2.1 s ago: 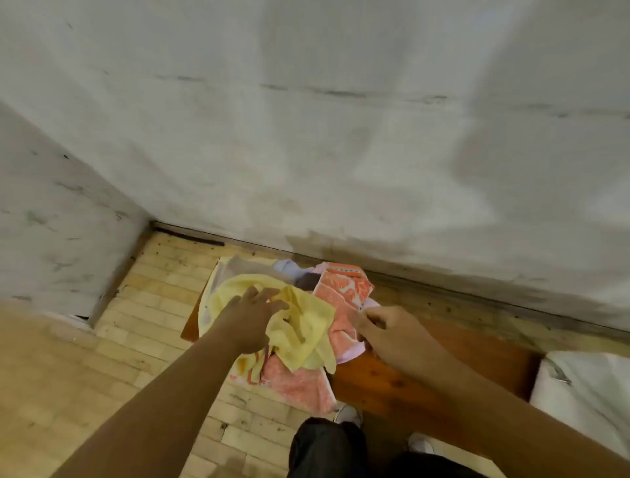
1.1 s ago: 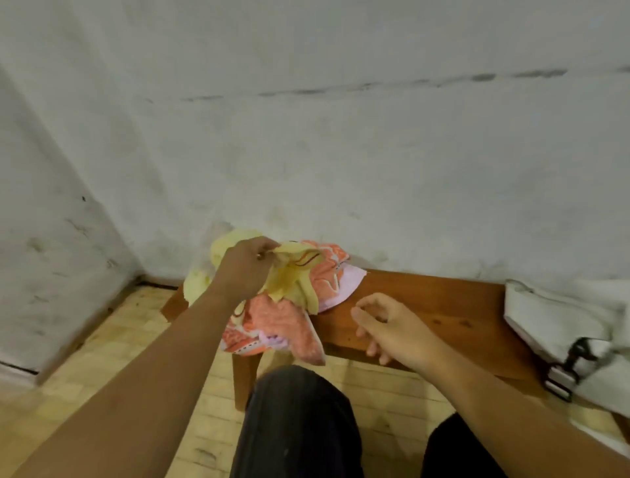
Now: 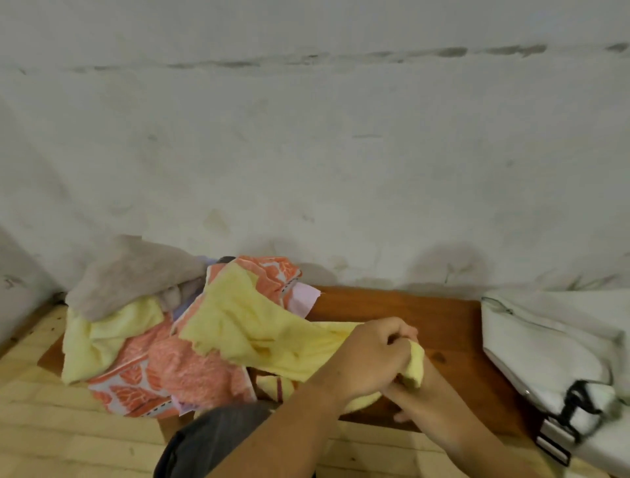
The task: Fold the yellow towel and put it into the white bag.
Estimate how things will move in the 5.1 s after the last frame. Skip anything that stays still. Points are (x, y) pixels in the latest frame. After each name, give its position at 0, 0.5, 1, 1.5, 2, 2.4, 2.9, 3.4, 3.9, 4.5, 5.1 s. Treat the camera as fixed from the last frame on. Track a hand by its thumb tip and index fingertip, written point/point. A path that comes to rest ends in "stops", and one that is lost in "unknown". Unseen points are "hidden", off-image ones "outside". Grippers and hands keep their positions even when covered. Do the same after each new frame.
yellow striped towel: (290, 343) (387, 369) (412, 377) (406, 359) (399, 350) (386, 372) (400, 393) (405, 375) (406, 370) (399, 375) (383, 373)
left hand: (404, 342)/(421, 349) (336, 342)/(314, 297) (333, 314)/(325, 288) (386, 357)/(363, 347) (378, 384)/(371, 378) (322, 333)/(327, 338) (368, 385)/(362, 375) (416, 473)/(404, 419) outside/(422, 394) (343, 432)/(342, 382) (333, 380)/(326, 390)
right hand: (369, 373)/(378, 337) (485, 337)/(476, 352) (498, 344)/(486, 365) (459, 355)/(438, 371) (466, 353)/(425, 355) (471, 402)/(449, 402) (471, 392)/(440, 404) (489, 393)/(451, 384) (472, 404)/(435, 390) (514, 390)/(495, 368) (449, 407)/(481, 429)

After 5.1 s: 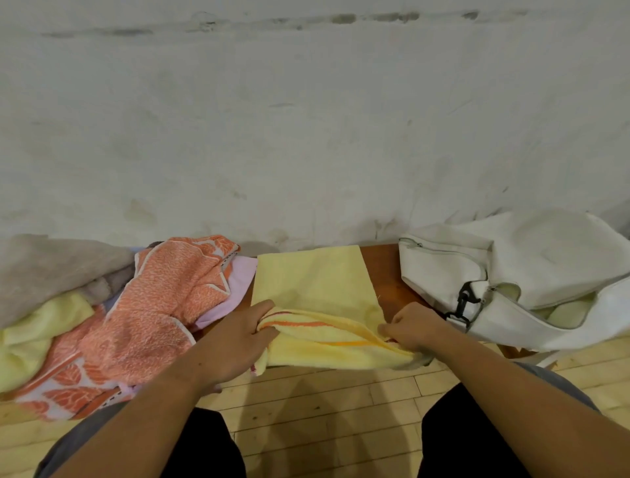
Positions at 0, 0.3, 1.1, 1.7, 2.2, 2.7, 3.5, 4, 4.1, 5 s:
yellow striped towel: (320, 310) (315, 307) (317, 311) (320, 310) (325, 324) (320, 314) (318, 312) (312, 313) (309, 314) (319, 319)
left hand: (275, 325)/(270, 333) (287, 335)/(272, 315) (276, 345)/(251, 339) (275, 347)/(247, 334) (273, 353)/(249, 340) (272, 354)/(248, 333) (286, 332)/(262, 299) (277, 338)/(260, 342) (272, 347)/(256, 354) (298, 329)/(296, 329)
right hand: (378, 328)/(401, 335) (397, 292)/(386, 298) (402, 296)/(394, 295) (423, 263)/(399, 267) (382, 286)/(366, 300) (398, 261)/(388, 273) (395, 257)/(413, 246) (350, 305)/(352, 288) (347, 296)/(352, 277) (305, 402)/(315, 356)

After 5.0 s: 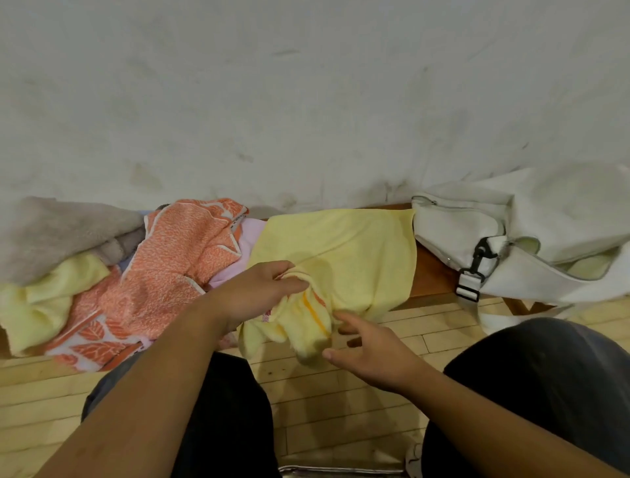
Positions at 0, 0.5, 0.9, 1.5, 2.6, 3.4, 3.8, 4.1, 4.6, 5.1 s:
yellow striped towel: (333, 274) (327, 288) (326, 289) (325, 278) (334, 273) (338, 282) (336, 280) (340, 278) (340, 278) (334, 279)
left hand: (312, 283)/(309, 285) (251, 262)/(266, 257) (266, 248)/(284, 242) (257, 255)/(256, 254) (271, 226)/(281, 230) (276, 257)/(276, 271) (261, 229)/(265, 241) (260, 237)/(260, 242) (264, 238)/(265, 236) (259, 232)/(265, 232)
right hand: (320, 352)/(328, 311) (360, 336)/(366, 342) (348, 316)/(336, 333) (370, 315)/(355, 306) (398, 234)/(404, 247) (399, 235)/(406, 254) (410, 221)/(410, 238) (404, 219)/(408, 234) (409, 221)/(403, 229) (396, 232)/(398, 215)

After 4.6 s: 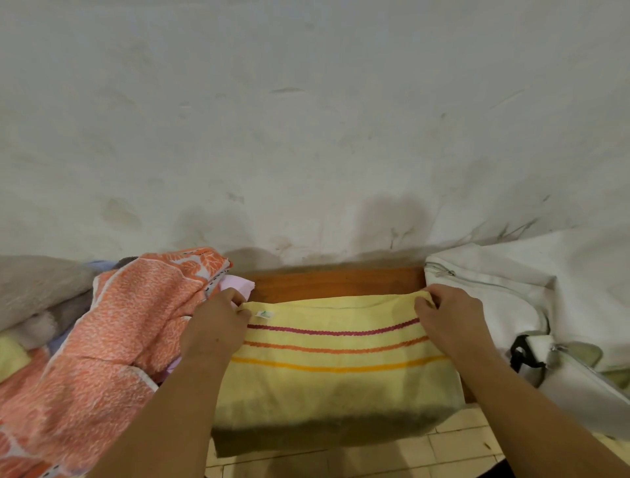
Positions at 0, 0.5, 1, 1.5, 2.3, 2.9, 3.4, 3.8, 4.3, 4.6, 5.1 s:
yellow striped towel: (337, 370) (328, 370) (329, 370) (326, 368) (327, 367) (321, 364) (326, 364) (329, 363) (333, 354) (329, 363) (308, 251)
left hand: (245, 307)/(247, 305) (238, 304)/(246, 304) (225, 292)/(238, 292) (225, 302)/(233, 303) (219, 293)/(227, 291) (205, 275)/(212, 291) (209, 273)/(217, 290) (208, 268)/(217, 281) (207, 262)/(222, 273) (211, 281)/(214, 280) (33, 75)/(50, 75)
right hand: (425, 299)/(418, 308) (408, 309)/(411, 284) (408, 299)/(414, 291) (406, 291)/(413, 292) (414, 280)/(412, 284) (421, 276)/(414, 284) (432, 264)/(441, 297) (430, 264)/(454, 301) (451, 253)/(431, 274) (431, 274)/(429, 296) (559, 102)/(524, 128)

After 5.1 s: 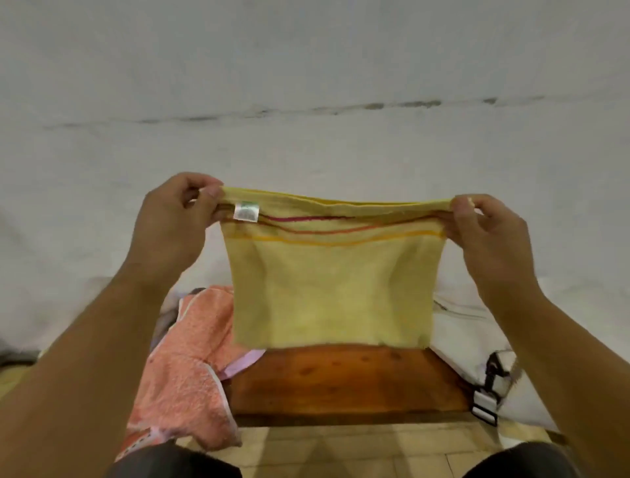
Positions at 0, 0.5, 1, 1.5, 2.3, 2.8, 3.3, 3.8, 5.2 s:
yellow striped towel: (333, 271) (339, 353) (338, 365) (337, 388) (340, 379) (341, 379) (343, 377) (337, 377) (333, 366)
left hand: (214, 188)/(221, 188) (250, 393)/(253, 393) (236, 387)/(239, 391) (247, 384)/(248, 390) (284, 348)/(284, 354) (279, 370)/(292, 371) (276, 370)/(285, 371) (278, 368)/(284, 369) (259, 325)/(254, 336)
right hand: (459, 198)/(445, 209) (450, 375)/(445, 393) (435, 397)/(432, 403) (427, 395)/(433, 415) (403, 335)/(395, 338) (403, 330)/(394, 335) (419, 329)/(411, 332) (395, 332)/(387, 336) (392, 316)/(396, 320)

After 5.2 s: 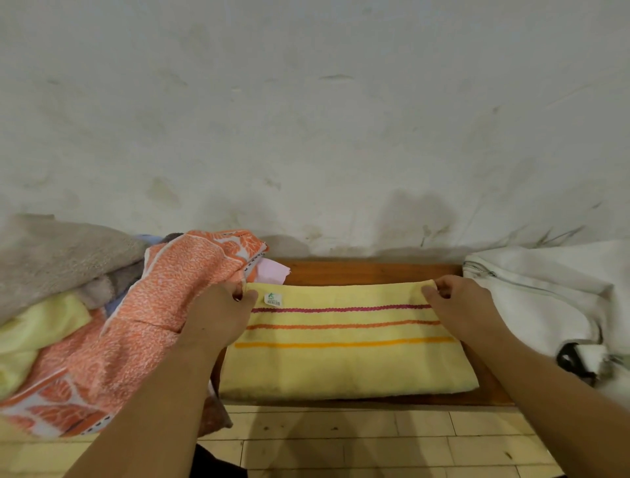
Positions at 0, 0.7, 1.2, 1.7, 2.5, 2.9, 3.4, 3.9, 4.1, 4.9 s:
yellow striped towel: (346, 341) (348, 345) (347, 344) (342, 348) (346, 356) (342, 352) (349, 349) (416, 339) (405, 340) (367, 326)
left hand: (253, 287)/(247, 300) (242, 297)/(235, 301) (244, 297)/(239, 305) (236, 343)/(221, 346) (345, 443)/(346, 373) (352, 445)/(354, 376) (367, 428)/(362, 359) (422, 413)/(417, 347) (352, 364)/(351, 334) (325, 323)/(309, 306)
right hand: (426, 282)/(429, 286) (434, 287)/(436, 293) (426, 289)/(431, 294) (381, 358)/(395, 312) (461, 383)/(478, 390) (458, 363)/(458, 373) (444, 342)/(449, 334) (512, 327)/(513, 315) (479, 318)/(479, 314) (324, 374)/(326, 365)

